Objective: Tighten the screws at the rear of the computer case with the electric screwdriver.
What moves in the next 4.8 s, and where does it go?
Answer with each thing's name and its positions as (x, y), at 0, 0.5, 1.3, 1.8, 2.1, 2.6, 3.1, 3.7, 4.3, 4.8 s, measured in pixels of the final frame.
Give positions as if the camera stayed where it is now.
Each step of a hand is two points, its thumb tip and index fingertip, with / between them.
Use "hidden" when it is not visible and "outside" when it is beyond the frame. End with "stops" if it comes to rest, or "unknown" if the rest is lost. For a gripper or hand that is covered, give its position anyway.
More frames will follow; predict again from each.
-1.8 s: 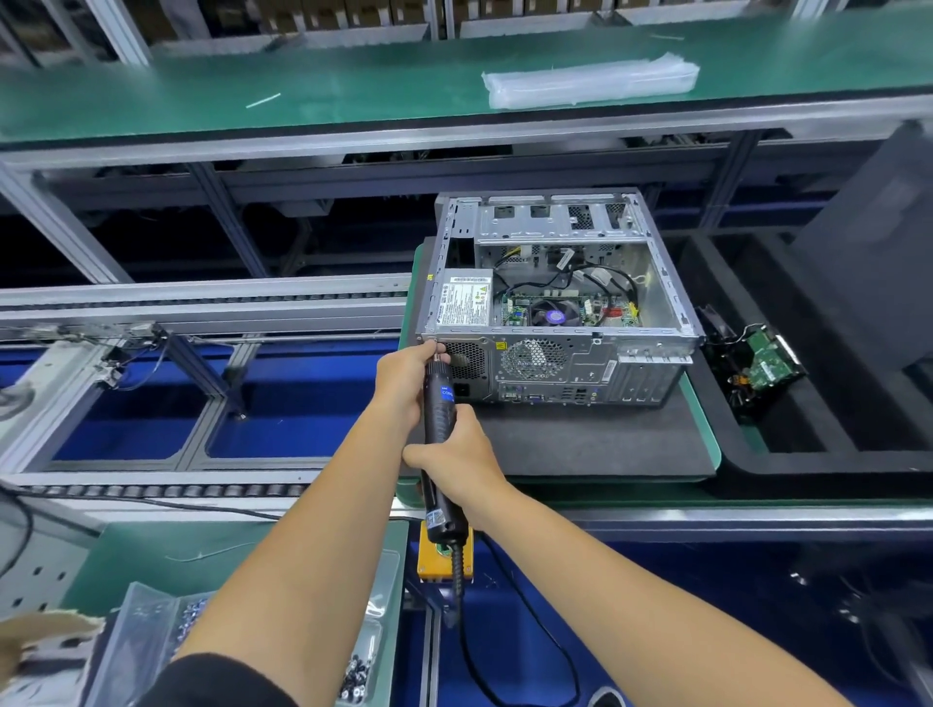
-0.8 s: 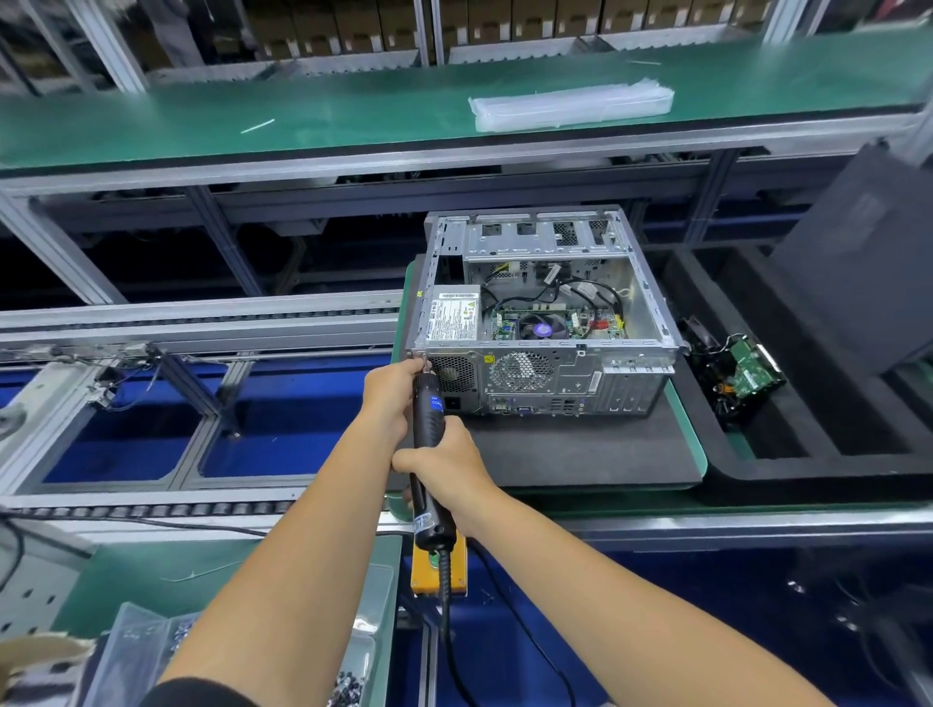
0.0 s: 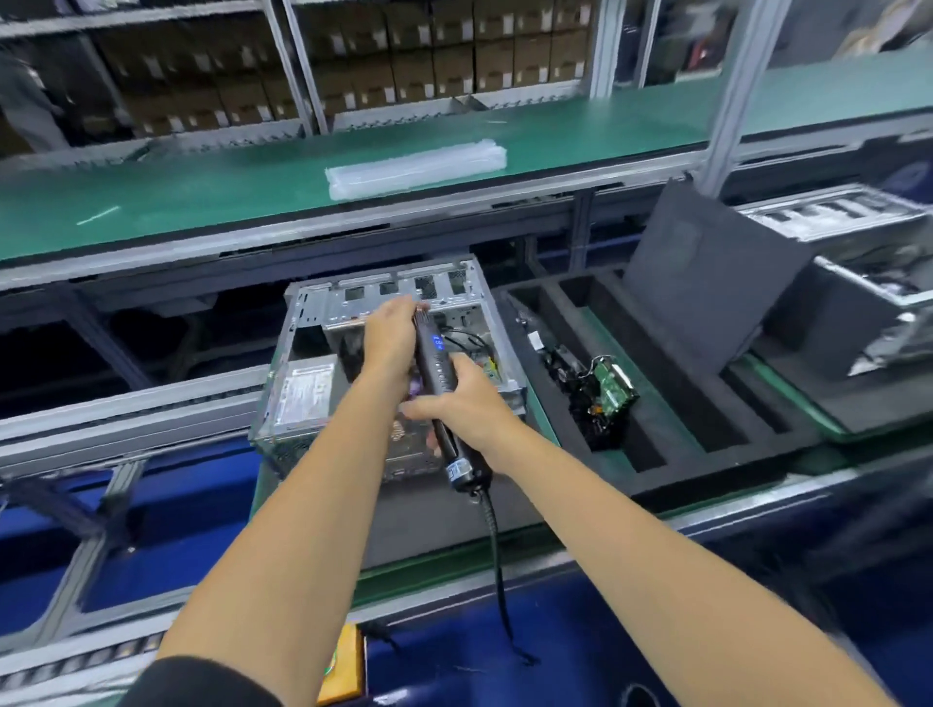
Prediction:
black electric screwdriver: (446, 399) (648, 349) (631, 345) (625, 322) (620, 331) (623, 341) (626, 343) (622, 348) (614, 310) (629, 318)
left hand: (418, 306)/(431, 306) (602, 358)/(614, 363) (609, 462)/(611, 462) (615, 417)/(620, 422) (604, 434)/(600, 434) (613, 466)/(608, 452) (615, 467)/(619, 472) (612, 471)/(617, 475) (604, 393)/(608, 392) (570, 295)/(575, 291)
right hand: (403, 412)/(423, 378) (630, 352)/(630, 337) (614, 344)/(614, 335) (609, 326)/(616, 316) (604, 335)/(610, 325) (607, 343)/(609, 335) (607, 345)/(611, 335) (607, 346)/(606, 336) (594, 312)/(601, 304) (604, 320)/(611, 311)

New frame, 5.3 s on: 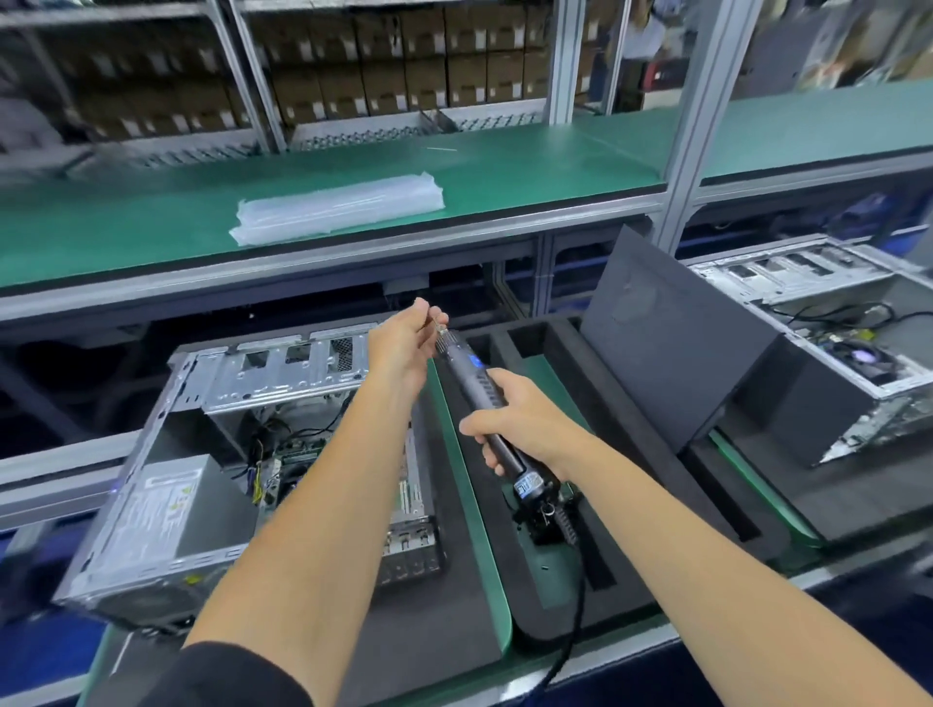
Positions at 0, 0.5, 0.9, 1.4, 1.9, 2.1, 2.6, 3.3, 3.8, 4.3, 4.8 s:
black electric screwdriver: (493, 414) (427, 433) (360, 574) outside outside outside outside outside outside outside outside
small silver screw: (434, 322) (367, 334) (273, 453) (141, 615) (113, 654) (129, 644) (154, 629) (152, 618) (160, 612) (158, 612) (150, 610)
left hand: (426, 302)/(432, 308) (363, 319)/(371, 328) (271, 430)/(277, 437) (135, 586)/(143, 597) (113, 622)/(122, 635) (136, 618)/(137, 631) (157, 606)/(150, 619) (155, 603)/(156, 608) (162, 599)/(167, 605) (159, 598)/(170, 603) (154, 608)/(163, 610)
right hand: (460, 426)/(466, 381) (392, 455)/(399, 409) (307, 611)/(320, 532) outside/(199, 676) outside outside outside outside outside outside outside

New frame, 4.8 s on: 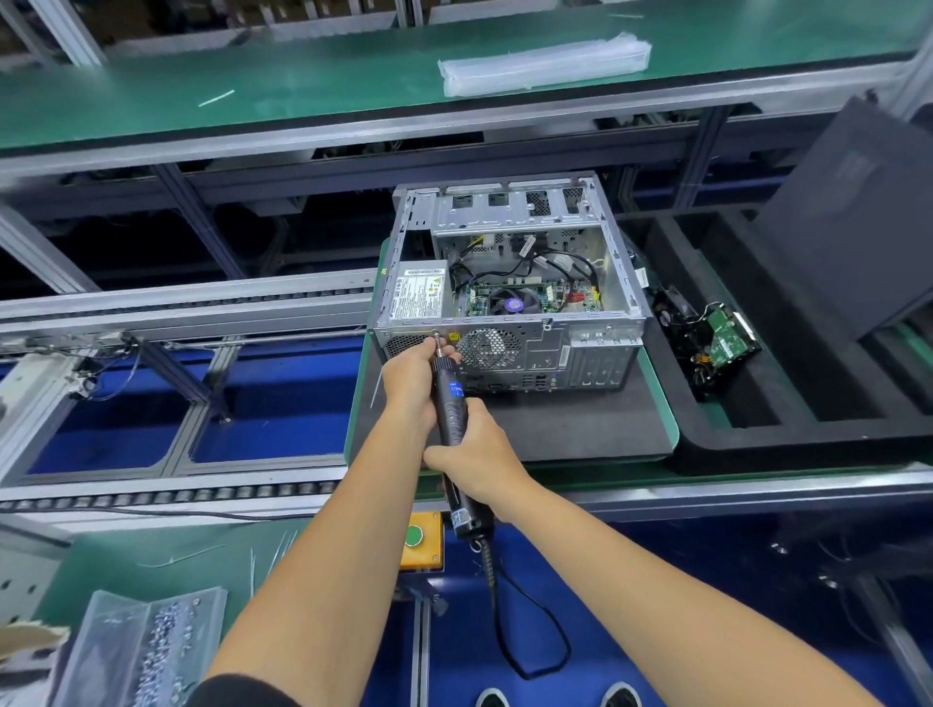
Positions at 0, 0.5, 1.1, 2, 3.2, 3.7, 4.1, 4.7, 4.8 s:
black electric screwdriver: (456, 443) (452, 444) (450, 442) (434, 444) (445, 432) (713, 305) (809, 309) (784, 290) (790, 277)
hard drive with green circuit board: (725, 344) (725, 344) (725, 344) (725, 344) (725, 344) (725, 344) (725, 344) (724, 332) (730, 315)
left hand: (438, 342)/(448, 342) (442, 340)/(448, 343) (444, 341)/(445, 340) (439, 341)/(444, 343) (437, 320)/(428, 325) (679, 192)/(678, 211) (717, 302)/(726, 304) (736, 308)/(716, 305) (739, 283)/(726, 280)
right hand: (422, 454)/(442, 417) (415, 452)/(438, 420) (412, 454)/(435, 423) (401, 448)/(425, 420) (406, 438)/(430, 406) (676, 297)/(691, 282) (781, 299)/(789, 294) (765, 284)/(772, 283) (770, 271)/(776, 268)

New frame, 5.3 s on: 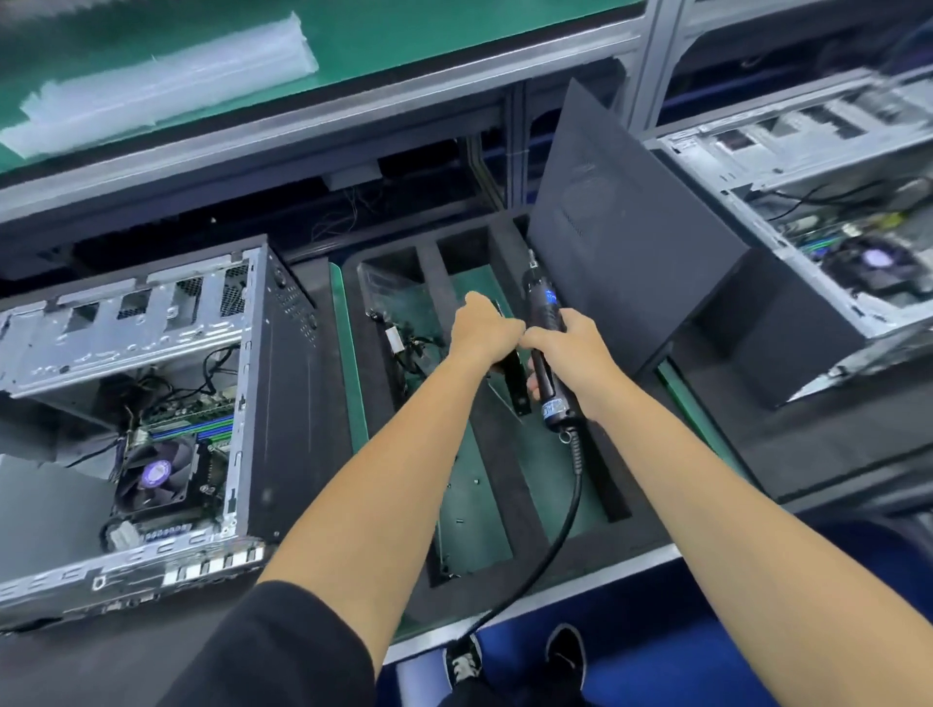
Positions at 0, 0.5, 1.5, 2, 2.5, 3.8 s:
black electric screwdriver: (550, 347) (548, 357) (483, 406) (470, 409) (408, 377) outside
hard drive with green circuit board: (510, 372) (520, 390) (543, 360) stops
small silver screw: hidden hidden hidden hidden (340, 274) outside
left hand: (517, 324)/(489, 311) (518, 322)/(515, 327) (461, 462)/(466, 455) (440, 422)/(441, 431) (334, 270)/(341, 267) outside
right hand: (521, 341)/(536, 332) (524, 344)/(530, 340) (456, 395)/(467, 390) (444, 408)/(455, 400) (365, 369)/(378, 357) outside

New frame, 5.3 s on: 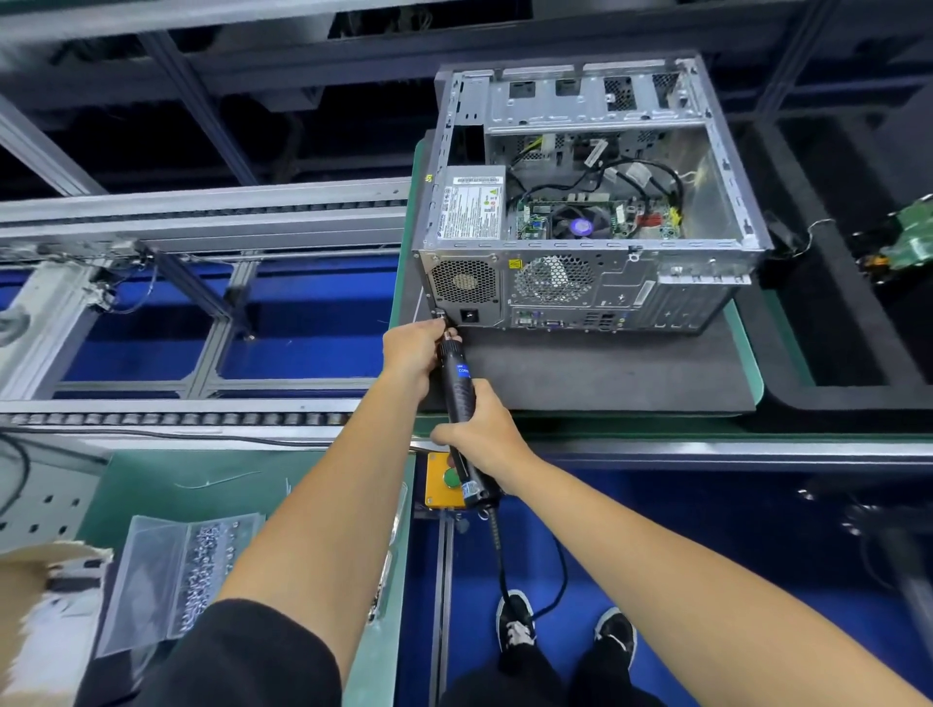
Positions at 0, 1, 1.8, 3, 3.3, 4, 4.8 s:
black electric screwdriver: (466, 420) (452, 420) (460, 416) (876, 163) outside (867, 287) (909, 264)
left hand: (445, 325)/(450, 323) (444, 322)/(447, 324) (441, 315)/(443, 322) (816, 39)/(833, 61) (864, 196)/(879, 204) (769, 316)/(763, 318) (831, 209)/(849, 207)
right hand: (432, 434)/(451, 395) (422, 428)/(440, 396) (427, 430)/(445, 396) (836, 173)/(845, 141) (925, 235)/outside (853, 282)/(845, 270) (890, 262)/(876, 249)

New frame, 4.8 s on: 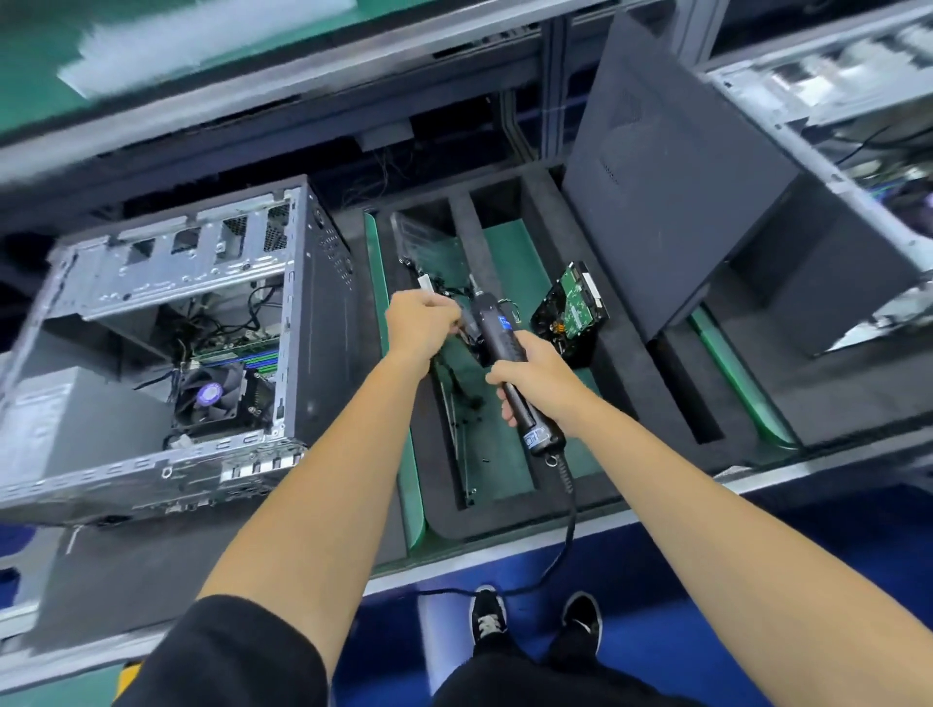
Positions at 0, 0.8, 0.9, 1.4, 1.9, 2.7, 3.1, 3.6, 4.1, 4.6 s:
black electric screwdriver: (515, 370) (226, 465) (167, 509) (49, 632) (52, 646) (144, 669) (147, 666) (139, 666) (142, 665) (142, 658)
small silver screw: (461, 324) (108, 345) (32, 390) outside outside (111, 553) (139, 546) (142, 538) (143, 538) (150, 527)
left hand: (452, 319)/(460, 317) (100, 333)/(94, 339) (26, 375)/(22, 386) outside outside (113, 548)/(103, 560) (137, 537)/(138, 555) (140, 537)/(142, 554) (140, 536)/(142, 550) (135, 533)/(152, 533)
right hand: (490, 377)/(491, 357) (175, 501)/(190, 424) (114, 541)/(127, 452) (4, 670)/(24, 603) (11, 676)/(32, 626) (101, 688)/(129, 642) (96, 688)/(144, 630) (88, 695)/(139, 627) (95, 693)/(141, 625) (94, 686)/(142, 620)

